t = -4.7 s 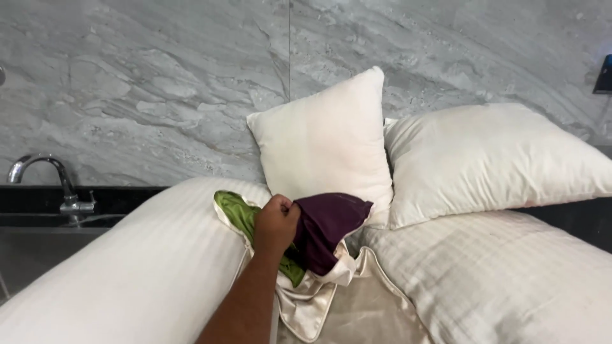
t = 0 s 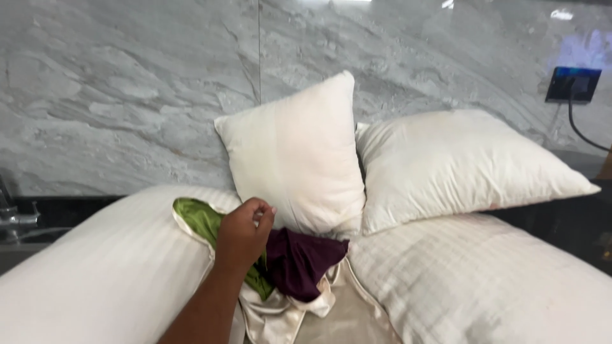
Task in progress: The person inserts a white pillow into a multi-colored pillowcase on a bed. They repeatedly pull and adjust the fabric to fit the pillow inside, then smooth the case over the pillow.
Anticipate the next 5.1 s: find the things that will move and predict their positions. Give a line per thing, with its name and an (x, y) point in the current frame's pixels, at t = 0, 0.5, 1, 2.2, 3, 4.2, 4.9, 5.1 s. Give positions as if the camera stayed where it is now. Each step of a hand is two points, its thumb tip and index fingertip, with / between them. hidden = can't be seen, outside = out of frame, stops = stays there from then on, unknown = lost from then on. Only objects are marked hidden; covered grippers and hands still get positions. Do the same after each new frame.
green, purple and cream satin pillowcase: (277, 266) (277, 266) (280, 250) (285, 248) (302, 245) (325, 247) (337, 229) (344, 233)
left hand: (274, 211)/(268, 213) (298, 229)/(290, 231) (294, 291)/(289, 277) (260, 226)/(269, 223) (291, 221)/(295, 220) (304, 243)/(304, 234) (298, 238)/(287, 207) (300, 242)/(304, 239)

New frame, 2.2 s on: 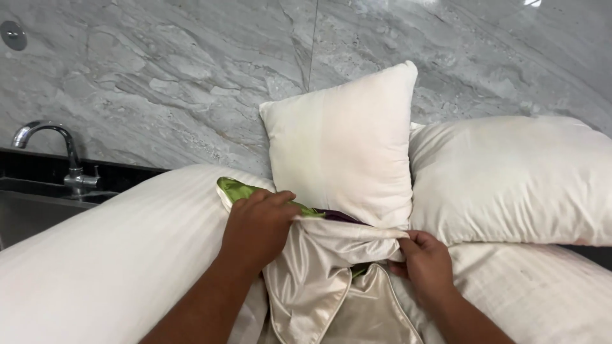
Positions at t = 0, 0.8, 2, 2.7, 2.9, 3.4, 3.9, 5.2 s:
green, purple and cream satin pillowcase: (311, 250) (328, 250) (353, 256) (369, 239) (377, 245) (367, 247) (368, 257) (360, 262)
left hand: (287, 224)/(296, 222) (318, 224)/(322, 224) (330, 249)/(332, 239) (326, 242)/(317, 208) (327, 247)/(332, 243) (348, 241)/(353, 235) (345, 251)/(352, 238) (351, 254)/(345, 232)
right hand: (403, 238)/(395, 239) (351, 287)/(342, 278) (416, 236)/(389, 236) (458, 229)/(424, 226) (459, 231)/(428, 225) (394, 240)/(385, 238) (413, 242)/(408, 228) (386, 265)/(407, 228)

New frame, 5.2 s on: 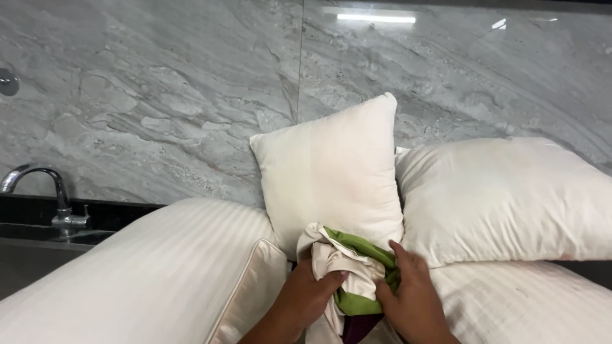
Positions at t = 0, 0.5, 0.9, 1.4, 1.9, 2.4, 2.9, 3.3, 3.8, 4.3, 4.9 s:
green, purple and cream satin pillowcase: (352, 279) (349, 286) (347, 285) (340, 281) (339, 278) (327, 275) (329, 277) (334, 279) (334, 282) (332, 274) (331, 279)
left hand: (342, 271)/(337, 251) (348, 299)/(344, 277) (341, 294)/(350, 269) (350, 285)/(348, 254) (353, 285)/(346, 256) (311, 244)/(305, 236) (328, 252)/(315, 235) (351, 293)/(344, 255) (333, 287)/(345, 257) (327, 263)/(327, 237) (329, 263)/(329, 242)
right hand: (378, 281)/(395, 243) (377, 277)/(370, 279) (379, 269)/(372, 272) (367, 283)/(370, 266) (369, 286)/(366, 281) (365, 316)/(361, 312) (362, 314)/(359, 301) (373, 299)/(368, 274) (364, 303)/(361, 286) (376, 273)/(379, 266) outside

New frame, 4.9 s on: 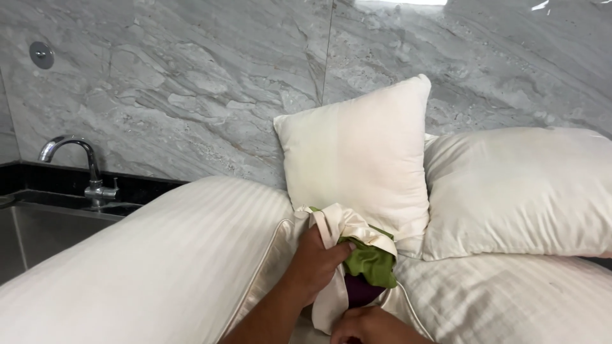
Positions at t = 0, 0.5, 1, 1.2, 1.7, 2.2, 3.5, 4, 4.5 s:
left hand: (351, 246)/(351, 225) (347, 268)/(352, 233) (340, 265)/(346, 234) (347, 261)/(349, 235) (365, 262)/(350, 234) (349, 251)/(345, 236) (353, 242)/(350, 233) (361, 249)/(354, 239) (367, 267)/(363, 245)
right hand: outside (402, 274)/(390, 268) (405, 263)/(394, 254) (409, 261)/(402, 251) (404, 264)/(395, 253) (411, 257)/(403, 246) (391, 286)/(387, 266) (400, 266)/(390, 268) (386, 274)/(377, 270)

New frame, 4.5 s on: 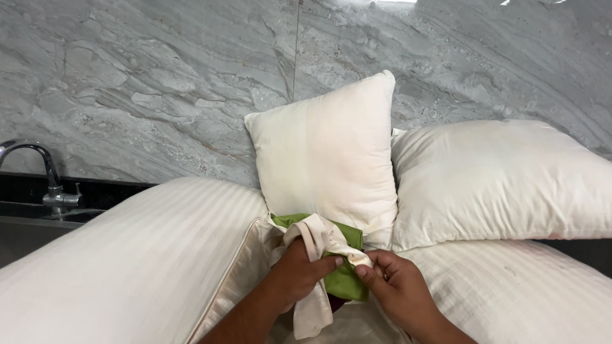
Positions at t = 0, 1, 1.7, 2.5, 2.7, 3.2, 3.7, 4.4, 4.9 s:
green, purple and cream satin pillowcase: (325, 268) (328, 268) (328, 267) (339, 253) (352, 248) (353, 250) (351, 235) (340, 243) (350, 263)
left hand: (341, 263)/(338, 241) (340, 260)/(341, 241) (348, 267)/(347, 244) (294, 234)/(300, 222) (274, 222)/(275, 211) (278, 210)/(302, 232) (304, 237)/(303, 203) (314, 238)/(297, 186) (340, 278)/(343, 228)
right hand: (361, 268)/(353, 265) (364, 277)/(360, 263) (367, 282)/(365, 260) (444, 227)/(424, 238) (492, 223)/(468, 219) (469, 225)/(446, 225) (436, 233)/(435, 223) (390, 263)/(384, 268) (367, 265)/(368, 253)

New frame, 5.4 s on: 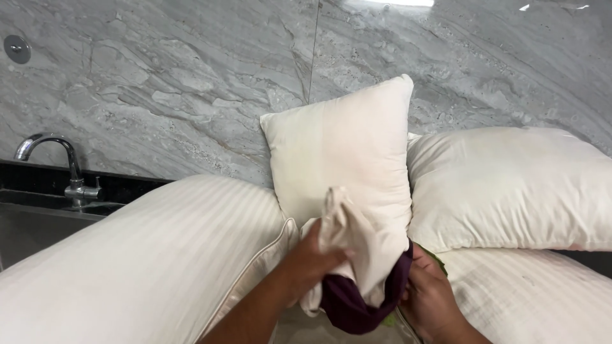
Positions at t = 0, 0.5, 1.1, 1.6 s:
green, purple and cream satin pillowcase: (361, 268) (357, 263) (343, 256) (352, 259)
left hand: (349, 253)/(336, 215) (350, 255)/(329, 204) (304, 228)/(289, 202) (313, 230)/(307, 206)
right hand: (400, 258)/(388, 247) (383, 270)/(380, 281) (375, 293)/(367, 286) (457, 266)/(450, 256)

